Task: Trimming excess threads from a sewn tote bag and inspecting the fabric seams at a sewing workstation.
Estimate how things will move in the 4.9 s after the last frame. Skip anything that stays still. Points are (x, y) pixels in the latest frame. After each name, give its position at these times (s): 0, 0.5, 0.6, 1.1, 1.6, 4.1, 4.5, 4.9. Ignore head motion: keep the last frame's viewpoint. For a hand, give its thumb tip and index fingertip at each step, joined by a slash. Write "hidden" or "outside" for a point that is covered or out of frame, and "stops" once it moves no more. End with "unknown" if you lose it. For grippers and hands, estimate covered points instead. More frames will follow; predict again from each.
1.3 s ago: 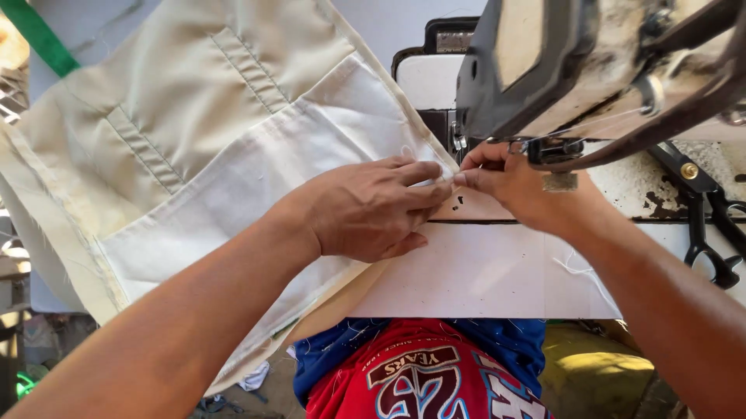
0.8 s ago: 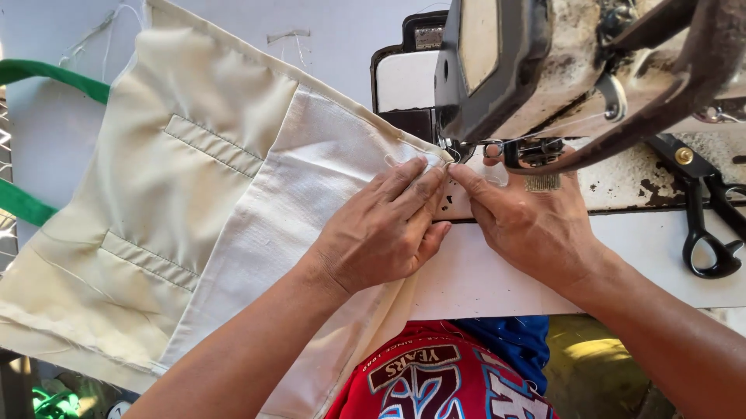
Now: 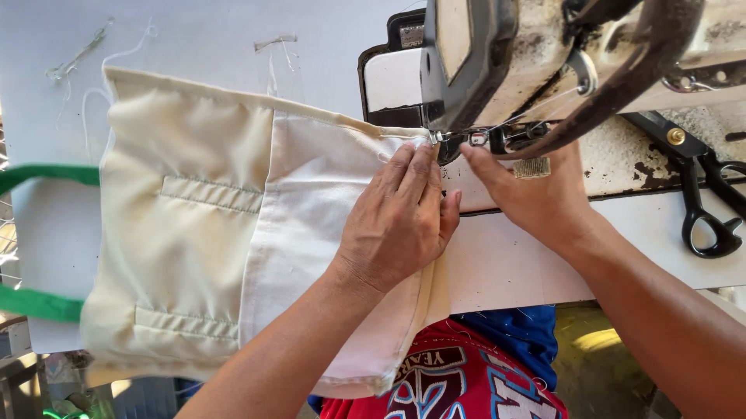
cream and white tote bag with green handles: (254, 235) (261, 238) (262, 236) (262, 235) (268, 238) (269, 231) (276, 241) (272, 244)
left hand: (455, 191)/(436, 152) (452, 193)/(437, 159) (454, 201)/(441, 165) (454, 207)/(439, 178) (472, 199)/(444, 154) (443, 170)/(439, 146) (500, 379)/(455, 354) (450, 359)/(403, 346)
right hand: (471, 143)/(487, 132) (451, 143)/(460, 127) (454, 148)/(472, 133) (445, 142)/(475, 150) (441, 133)/(470, 115) unknown

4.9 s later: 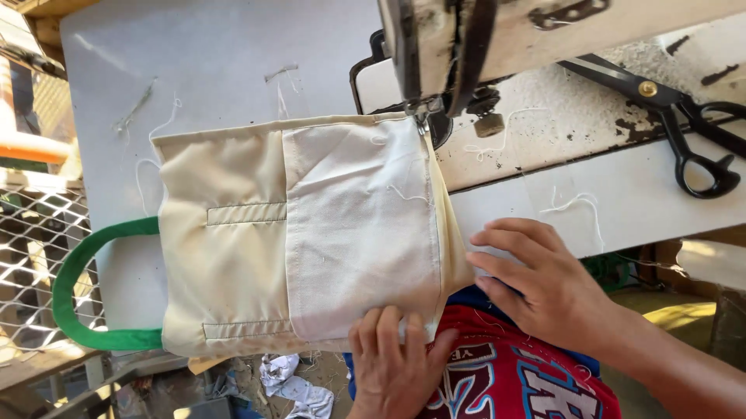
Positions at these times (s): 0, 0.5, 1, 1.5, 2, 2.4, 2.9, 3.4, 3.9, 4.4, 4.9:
cream and white tote bag with green handles: (289, 237) (288, 255) (279, 243) (257, 235) (227, 227) (232, 223) (230, 223) (231, 219) (242, 215) (222, 220) (232, 208)
left hand: (459, 327)/(414, 318) (373, 354)/(364, 355) (412, 354)/(406, 335) (354, 278)/(326, 222) (359, 285)/(357, 307) (349, 284)/(360, 277) (346, 271)/(345, 268) (352, 298)/(337, 302) (364, 312)/(360, 304) (356, 310)/(336, 293) (331, 300)/(318, 280)
right hand: (480, 278)/(469, 258) (430, 295)/(409, 263) (378, 390)/(384, 379) (420, 306)/(389, 291) (368, 258)/(370, 260) (394, 223)/(380, 221) (388, 225)/(377, 228) (399, 245)/(397, 233) (399, 314)/(379, 280) (363, 293)/(348, 277) (331, 256)/(349, 258)

